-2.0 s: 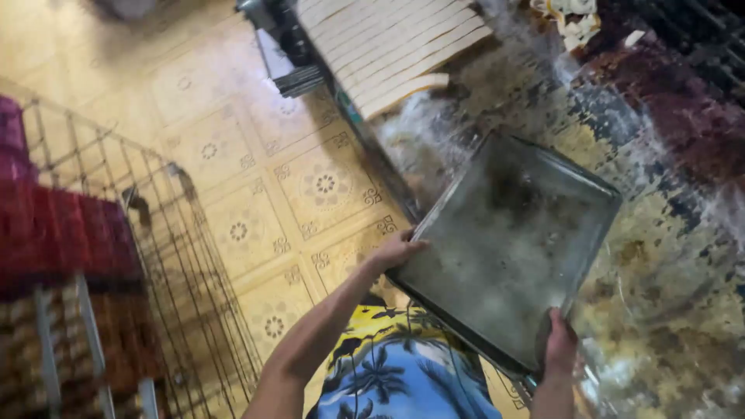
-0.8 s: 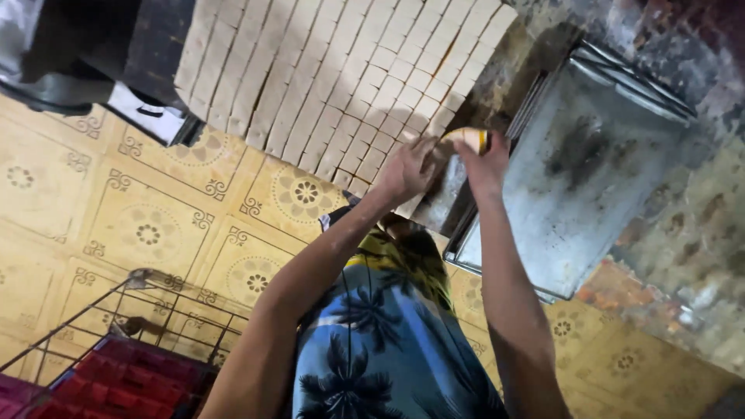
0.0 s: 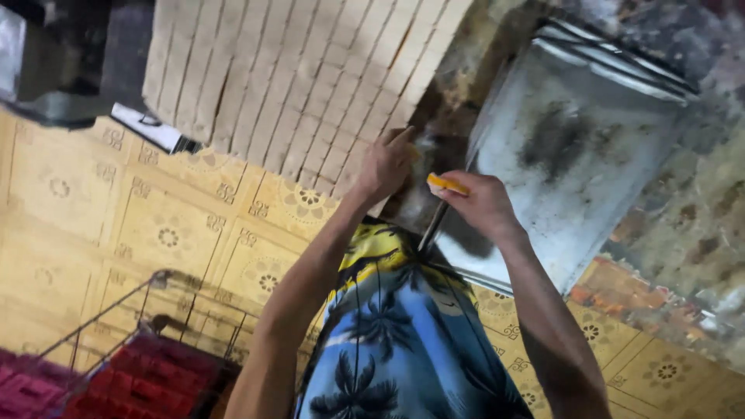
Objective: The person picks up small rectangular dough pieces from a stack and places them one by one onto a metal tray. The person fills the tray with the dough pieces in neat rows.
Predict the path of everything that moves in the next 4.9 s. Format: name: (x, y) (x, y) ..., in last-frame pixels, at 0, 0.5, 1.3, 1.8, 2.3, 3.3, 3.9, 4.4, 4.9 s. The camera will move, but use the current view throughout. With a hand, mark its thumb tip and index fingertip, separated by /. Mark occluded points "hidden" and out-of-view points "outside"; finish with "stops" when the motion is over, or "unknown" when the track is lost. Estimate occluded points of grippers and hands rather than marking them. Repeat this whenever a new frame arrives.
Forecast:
square dough piece: (456, 187) (503, 147) (541, 66) stops
square dough piece: hidden (484, 135) (567, 102) (571, 79) stops
square dough piece: hidden hidden (502, 97) (593, 100) (602, 88) stops
square dough piece: hidden hidden hidden hidden (408, 145) (571, 180) (640, 100) (628, 101) (628, 101)
square dough piece: hidden hidden hidden hidden hidden (536, 173) (554, 154) (656, 112) (658, 115)
square dough piece: hidden hidden hidden hidden hidden hidden hidden (556, 156) (526, 157)
left hand: (413, 157)/(414, 128) (504, 147)/(501, 122) (520, 100)/(525, 82) (561, 126)/(567, 92) (378, 171)/(379, 149) (576, 175)/(573, 158) (578, 149)/(574, 142) (586, 169)/(582, 143) (515, 140)/(512, 130)
right hand: (441, 193)/(442, 177) (510, 141)/(519, 126) (582, 96)/(590, 88) (621, 93)/(629, 88) (409, 152)/(424, 135) (577, 177)/(587, 162) (679, 101)/(686, 92) (698, 112)/(710, 102) (543, 157)/(560, 148)

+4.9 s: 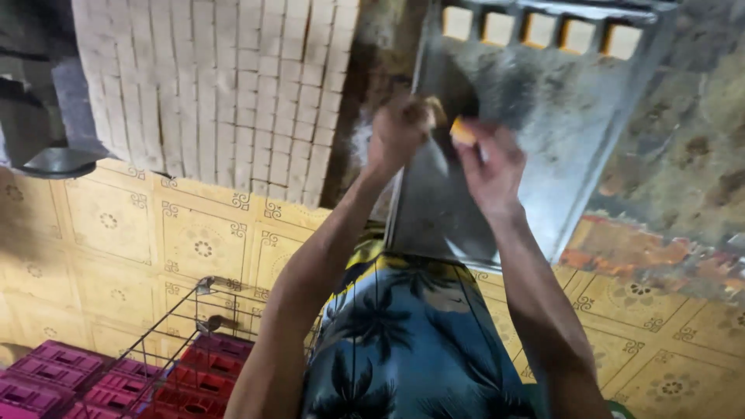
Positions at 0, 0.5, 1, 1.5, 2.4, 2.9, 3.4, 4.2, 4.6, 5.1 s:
square dough piece: (463, 132) (455, 65) stops
square dough piece: (434, 113) (445, 124) (490, 74) stops
square dough piece: hidden (426, 119) (475, 114) (526, 76) stops
square dough piece: hidden hidden hidden hidden (385, 55) (425, 106) (461, 152) (571, 84) stops
square dough piece: hidden hidden hidden hidden hidden hidden (440, 144) (514, 133) (611, 103) (607, 96)
square dough piece: hidden hidden hidden hidden hidden hidden hidden (498, 131) (504, 121) (448, 103)
left hand: (429, 121)/(428, 109) (417, 116)/(422, 94) (466, 117)/(459, 91) (424, 91)/(425, 62) (319, 51)/(321, 23) (327, 55)/(333, 29) (425, 134)/(417, 121) (514, 130)/(514, 119) (513, 119)/(507, 105) (411, 117)/(400, 113)
right hand: (457, 135)/(469, 122) (428, 124)/(431, 110) (481, 111)/(486, 98) (477, 97)/(475, 89) (324, 49)/(335, 28) (338, 76)/(331, 74) (457, 159)/(465, 133) (590, 103)/(606, 85) (627, 108)/(656, 102) (474, 130)/(475, 119)

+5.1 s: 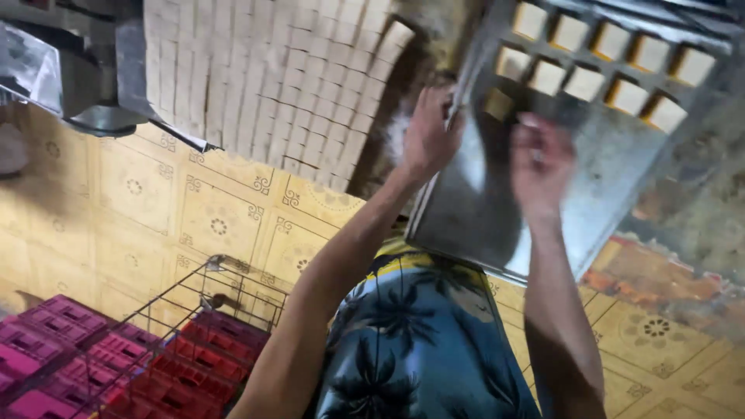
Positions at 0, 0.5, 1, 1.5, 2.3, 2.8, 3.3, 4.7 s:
square dough piece: hidden (406, 79) (389, 130) (467, 161) (525, 112) stops
square dough piece: hidden hidden hidden (450, 154) (536, 156) (558, 122) stops
square dough piece: hidden hidden hidden hidden (496, 145) (576, 150) (598, 133) (598, 133)
left hand: (459, 106)/(449, 101) (350, 88)/(348, 64) (360, 87)/(361, 85) (441, 145)/(440, 119) (505, 144)/(501, 127) (531, 154)/(534, 128) (430, 139)/(440, 115) (557, 196)/(555, 187)
right hand: (524, 125)/(526, 114) (374, 78)/(394, 54) (368, 131)/(365, 116) (458, 153)/(467, 139) (543, 154)/(548, 148) (594, 151)/(607, 147) (446, 129)/(449, 118) (562, 215)/(574, 201)

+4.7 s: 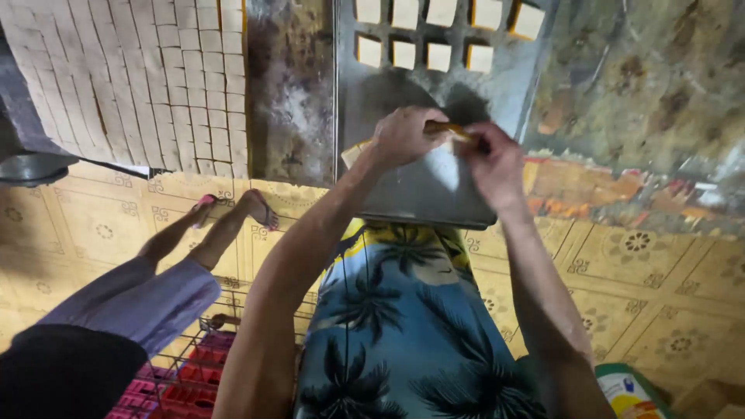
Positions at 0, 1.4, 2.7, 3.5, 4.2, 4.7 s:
square dough piece: (466, 137) (514, 62) stops
square dough piece: (440, 130) (366, 87) stops
square dough piece: hidden (363, 131) (403, 89) stops
square dough piece: hidden (348, 132) (433, 90) stops
square dough piece: hidden hidden (435, 142) (467, 96) stops
square dough piece: hidden hidden (414, 146) (463, 150) (511, 102) (511, 102)
square dough piece: hidden hidden hidden (434, 139) (366, 120) (366, 120)
left hand: (446, 128)/(445, 120) (334, 132)/(342, 117) (412, 149)/(419, 132) (438, 131)/(431, 130) (286, 93)/(271, 77) outside
right hand: (458, 146)/(465, 130) (339, 134)/(336, 119) (428, 142)/(428, 126) (469, 149)/(478, 137) (327, 52)/(325, 39) outside

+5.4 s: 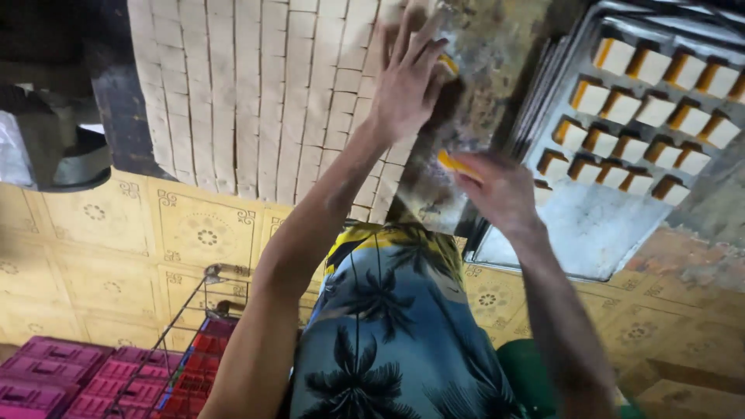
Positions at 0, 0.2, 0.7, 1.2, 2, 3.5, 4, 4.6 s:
square dough piece: (463, 169) (491, 189) (556, 222) (568, 195) stops
square dough piece: hidden hidden (506, 198) (584, 230) (595, 202) stops
square dough piece: hidden hidden (486, 196) (528, 209) (621, 207) stops
square dough piece: hidden hidden hidden hidden hidden (468, 203) (555, 230) (645, 218)
left hand: (452, 82)/(448, 58) (478, 175)/(483, 156) (536, 220)/(527, 202) (560, 231)/(558, 216) (570, 231)/(589, 214) (422, 162)/(429, 126) (554, 256)/(553, 232) (582, 262)/(570, 240)
right hand: (456, 162)/(452, 154) (485, 204)/(495, 185) (577, 246)/(591, 239) (608, 253)/(623, 251) (650, 252)/(650, 249) (454, 222)/(449, 202) (569, 254)/(579, 234) (674, 240)/(691, 236)

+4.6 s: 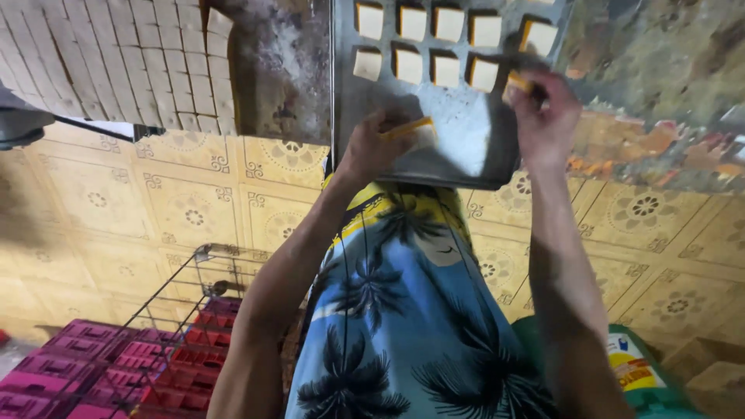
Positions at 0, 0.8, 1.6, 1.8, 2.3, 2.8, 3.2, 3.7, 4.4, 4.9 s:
square dough piece: (421, 132) (354, 107) (360, 105) stops
square dough piece: (398, 137) (342, 136) (395, 109) stops
square dough piece: hidden (324, 134) (416, 133) (433, 108) stops
square dough piece: hidden hidden hidden hidden (185, 26) (250, 114) (378, 146) (448, 164) (470, 117) (470, 117)
square dough piece: hidden hidden hidden hidden hidden (275, 116) (375, 141) (429, 148) (501, 132) (504, 122)
square dough piece: hidden hidden hidden hidden hidden (201, 115) (321, 136) (414, 155) (444, 164) (399, 186)
left hand: (412, 136)/(404, 114) (306, 133)/(306, 115) (382, 150)/(375, 121) (346, 145)/(347, 128) (199, 107)/(178, 76) (217, 122)/(211, 106) (312, 150)/(333, 118) (431, 161)/(423, 155) (443, 172)/(447, 149) (379, 172)/(377, 156)
right hand: (511, 85)/(526, 72) (320, 117)/(324, 98) (400, 139)/(402, 127) (421, 113)/(428, 105) (193, 40)/(206, 6) (203, 115)/(215, 95) (361, 143)/(368, 128) (456, 174)/(456, 168) (506, 136)/(524, 127) (395, 188)/(396, 182)

